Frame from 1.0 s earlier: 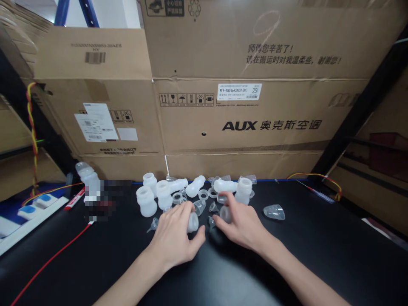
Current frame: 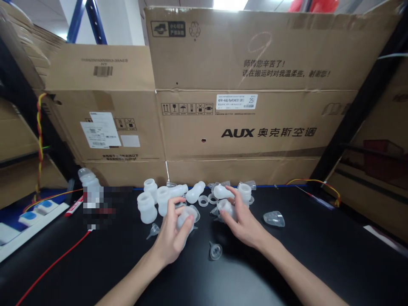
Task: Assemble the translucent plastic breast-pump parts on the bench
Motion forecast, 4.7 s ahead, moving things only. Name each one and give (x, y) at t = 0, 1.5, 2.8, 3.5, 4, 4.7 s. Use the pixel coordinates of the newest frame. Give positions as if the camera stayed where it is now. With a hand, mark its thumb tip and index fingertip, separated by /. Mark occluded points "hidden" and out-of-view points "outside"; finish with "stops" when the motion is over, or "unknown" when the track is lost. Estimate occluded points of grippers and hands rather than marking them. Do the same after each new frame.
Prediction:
translucent baby bottle body: (226, 210) (226, 212) (236, 218) stops
left hand: (190, 215)/(185, 203) (191, 211)/(186, 199) (184, 209)/(180, 199) (216, 305)/(210, 303) (212, 284)/(206, 284) (202, 269)/(200, 266)
right hand: (222, 210)/(225, 188) (221, 208)/(224, 188) (202, 265)/(198, 258) (191, 304)/outside (202, 292)/(197, 290) (199, 287)/(201, 285)

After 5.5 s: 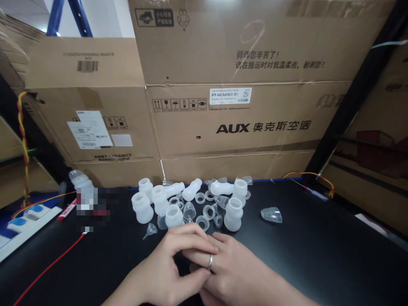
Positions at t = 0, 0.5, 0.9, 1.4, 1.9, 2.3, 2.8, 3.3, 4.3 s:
clear dome cap: (271, 215) (271, 215) (271, 215) (271, 215) (271, 215) (252, 205) (239, 198) stops
translucent baby bottle body: (142, 207) (142, 207) (142, 207) (142, 207) (142, 207) (144, 208) (153, 202) stops
translucent baby bottle body: (145, 187) (145, 187) (145, 187) (145, 187) (145, 187) (145, 187) (154, 185) stops
translucent baby bottle body: (159, 200) (159, 200) (159, 200) (159, 200) (159, 200) (159, 200) (164, 199) (168, 199) (168, 199)
translucent baby bottle body: (240, 190) (240, 190) (240, 190) (240, 190) (240, 190) (240, 190) (229, 193) stops
left hand: (202, 270)/(217, 255) outside/(233, 301) (206, 285)/(205, 285) (179, 221)/(187, 223) (138, 196)/(129, 184) (127, 192)/(143, 186) (143, 185)/(154, 180) (136, 185)/(145, 179) (192, 253)/(182, 273)
right hand: (198, 279)/(205, 278) (191, 302)/(183, 305) unknown

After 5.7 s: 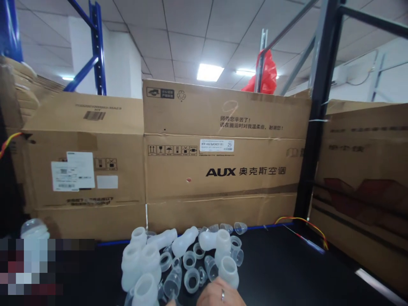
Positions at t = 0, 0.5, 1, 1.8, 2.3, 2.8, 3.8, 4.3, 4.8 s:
translucent baby bottle body: (228, 274) (228, 274) (228, 274) (228, 274) (228, 274) (228, 274) (228, 274) (224, 294) outside
translucent screw collar ring: hidden hidden outside outside outside outside outside (228, 267) (223, 285)
clear silicone teat: hidden outside outside outside (202, 305) (193, 299) outside (217, 289) (223, 274)

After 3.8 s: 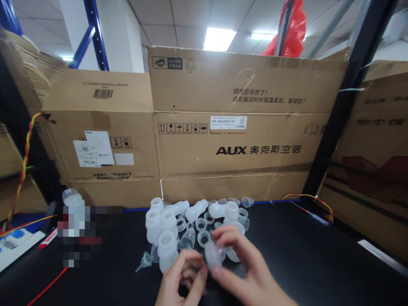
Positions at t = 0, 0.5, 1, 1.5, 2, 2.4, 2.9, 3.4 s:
translucent baby bottle body: (235, 239) (233, 244) (230, 256) (203, 271) (203, 273) (202, 271) (204, 275) (211, 289)
translucent screw collar ring: (213, 256) (236, 227) (231, 240) (222, 242) (224, 249) (221, 249) (227, 262) (228, 266)
clear silicone teat: (220, 253) (227, 241) (232, 232) (227, 234) (231, 243) (229, 240) (232, 249) (234, 258)
left hand: (207, 269)/(203, 263) outside/(226, 275) (206, 292)/(208, 245) (207, 284)/(196, 257) (198, 264)/(201, 263) (193, 256)/(197, 261) (208, 283)/(203, 267) outside/(219, 270)
right hand: (216, 268)/(219, 248) (233, 235)/(231, 222) (236, 253)/(226, 230) (229, 254)/(220, 235) (230, 260)/(220, 240) (233, 262)/(224, 235) (224, 252)/(238, 267) (229, 227)/(220, 222)

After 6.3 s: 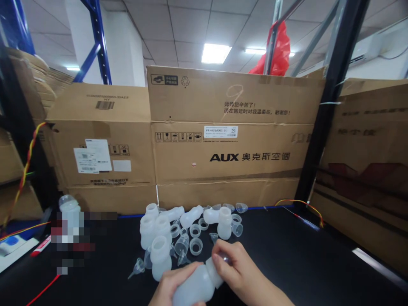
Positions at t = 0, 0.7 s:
translucent baby bottle body: (194, 287) (226, 242)
translucent screw collar ring: (214, 271) (239, 226)
clear dome cap: (222, 262) (244, 219)
right hand: (211, 258)/(217, 269) (240, 221)/(245, 215)

